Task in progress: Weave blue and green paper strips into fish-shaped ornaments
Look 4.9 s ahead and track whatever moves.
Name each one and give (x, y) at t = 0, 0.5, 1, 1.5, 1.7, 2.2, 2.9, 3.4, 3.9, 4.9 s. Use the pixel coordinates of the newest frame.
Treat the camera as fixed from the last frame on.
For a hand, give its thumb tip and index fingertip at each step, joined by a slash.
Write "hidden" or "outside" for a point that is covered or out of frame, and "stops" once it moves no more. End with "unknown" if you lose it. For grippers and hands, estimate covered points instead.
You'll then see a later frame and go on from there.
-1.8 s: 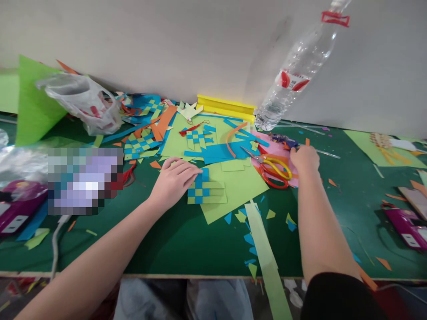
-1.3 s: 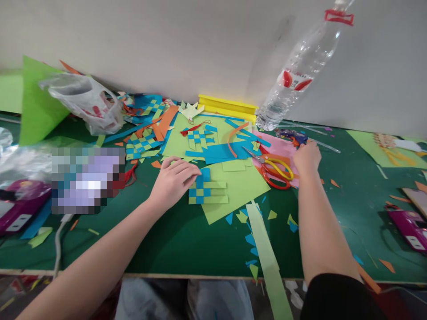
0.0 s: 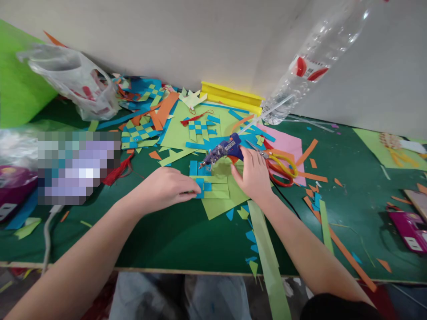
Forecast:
dark blue hot glue gun: (225, 148) (225, 151) (224, 152) (224, 152) (224, 152) (224, 152) (232, 145) (245, 138) (283, 125) (299, 136)
left hand: (198, 193)/(197, 195) (196, 194)/(196, 195) (197, 194)/(195, 196) (198, 194)/(196, 196) (198, 193)/(196, 196) (198, 194)/(197, 196) (198, 195)/(197, 195) (199, 190)/(200, 189) (190, 166)/(194, 163) (200, 194)/(200, 190)
right hand: (233, 164)/(238, 147) (238, 163)/(240, 147) (237, 163)/(236, 149) (238, 163)/(237, 149) (238, 163)/(236, 149) (236, 164)/(237, 148) (234, 163)/(244, 143) (244, 155)/(257, 138) (272, 143)/(294, 129) (293, 142)/(309, 141)

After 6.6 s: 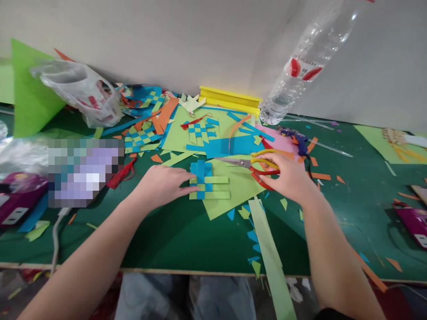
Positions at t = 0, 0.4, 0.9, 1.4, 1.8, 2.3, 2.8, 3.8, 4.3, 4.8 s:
scissors with red and yellow handles: (255, 166) (244, 174) (243, 175) (240, 174) (236, 176) (237, 177) (236, 178) (236, 169) (236, 177) (236, 173)
left hand: (197, 187)/(192, 179) (197, 189)/(192, 180) (197, 191)/(194, 181) (197, 191)/(194, 182) (197, 193)/(194, 182) (200, 195)/(200, 189) stops
right hand: (260, 175)/(259, 160) (250, 180)/(250, 169) (249, 181)/(249, 170) (249, 180)/(247, 168) (245, 182)/(243, 171) (245, 182)/(244, 170) (246, 184)/(243, 170) (243, 175)/(243, 162) (246, 182)/(242, 168) (247, 178)/(244, 164)

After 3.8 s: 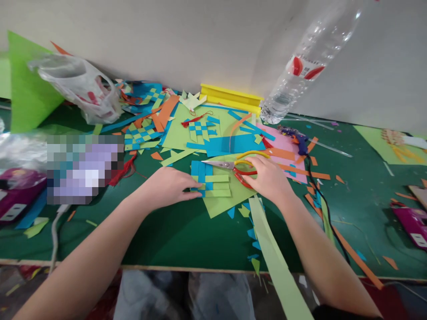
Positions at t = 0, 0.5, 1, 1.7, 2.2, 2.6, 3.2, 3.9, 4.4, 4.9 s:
scissors with red and yellow handles: (238, 167) (237, 175) (238, 171) (241, 172) (238, 172) (238, 174) (237, 172) (237, 175) (257, 157) (268, 153)
right hand: (244, 173)/(244, 161) (246, 180)/(243, 167) (247, 176)/(244, 163) (250, 177)/(246, 165) (248, 177)/(244, 164) (249, 179)/(244, 166) (247, 177)/(242, 165) (247, 180)/(243, 167) (260, 165)/(264, 153) (269, 163)/(275, 152)

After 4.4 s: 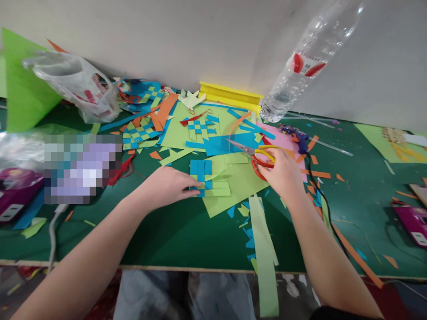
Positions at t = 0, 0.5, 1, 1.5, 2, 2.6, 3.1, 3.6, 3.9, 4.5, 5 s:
scissors with red and yellow handles: (257, 156) (268, 151) (311, 140) (289, 154) (267, 167) (267, 182) (266, 183) (272, 158) (284, 152) (257, 157) (262, 159)
right hand: (260, 164)/(264, 152) (269, 162)/(275, 150) (307, 141)/(303, 147) unknown

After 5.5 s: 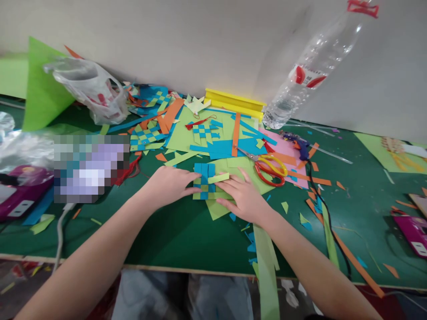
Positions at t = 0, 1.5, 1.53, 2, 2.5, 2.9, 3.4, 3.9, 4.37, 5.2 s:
dark blue hot glue gun: (300, 142) (300, 142) (300, 142) (299, 142) (302, 139) (297, 132) (243, 159) (240, 160) (238, 161) (243, 160)
left hand: (199, 189)/(198, 178) (197, 175)/(200, 176) (197, 175)/(200, 176) (196, 176)/(201, 178) (195, 172)/(198, 174) (195, 174)/(199, 174) stops
right hand: (217, 200)/(212, 186) (231, 188)/(224, 168) (239, 180)/(233, 162) (303, 146)/(308, 145) (311, 145)/(316, 148) (290, 146)/(306, 141) (251, 173)/(256, 157) (251, 173)/(252, 157) (253, 174)/(251, 158) (253, 175)/(255, 158)

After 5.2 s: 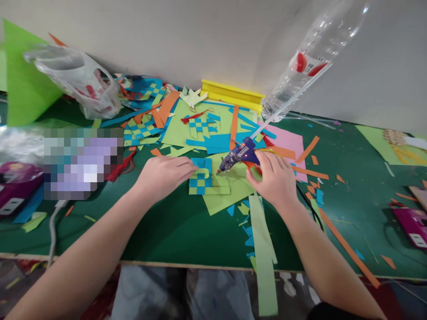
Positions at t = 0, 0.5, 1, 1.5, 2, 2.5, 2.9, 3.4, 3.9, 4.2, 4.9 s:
dark blue hot glue gun: (240, 154) (258, 147) (292, 140) (305, 131) (292, 130) stops
left hand: (193, 170)/(194, 173) (193, 170)/(198, 166) (193, 171)/(194, 169) (195, 172)/(193, 172) (194, 171)/(191, 172) (193, 171)/(192, 171) (193, 172)/(192, 169) (186, 166)/(184, 169) (189, 172)/(186, 173) (191, 170)/(187, 172) (197, 175)/(196, 177)
right hand: (252, 169)/(253, 151) (265, 165)/(273, 145) (289, 158)/(306, 138) (299, 140)/(314, 136) (291, 133)/(304, 130) (261, 162)/(263, 155) (263, 163)/(267, 156) (228, 179)/(221, 180) (216, 175)/(209, 176) (237, 162)/(233, 159) (262, 163)/(265, 154)

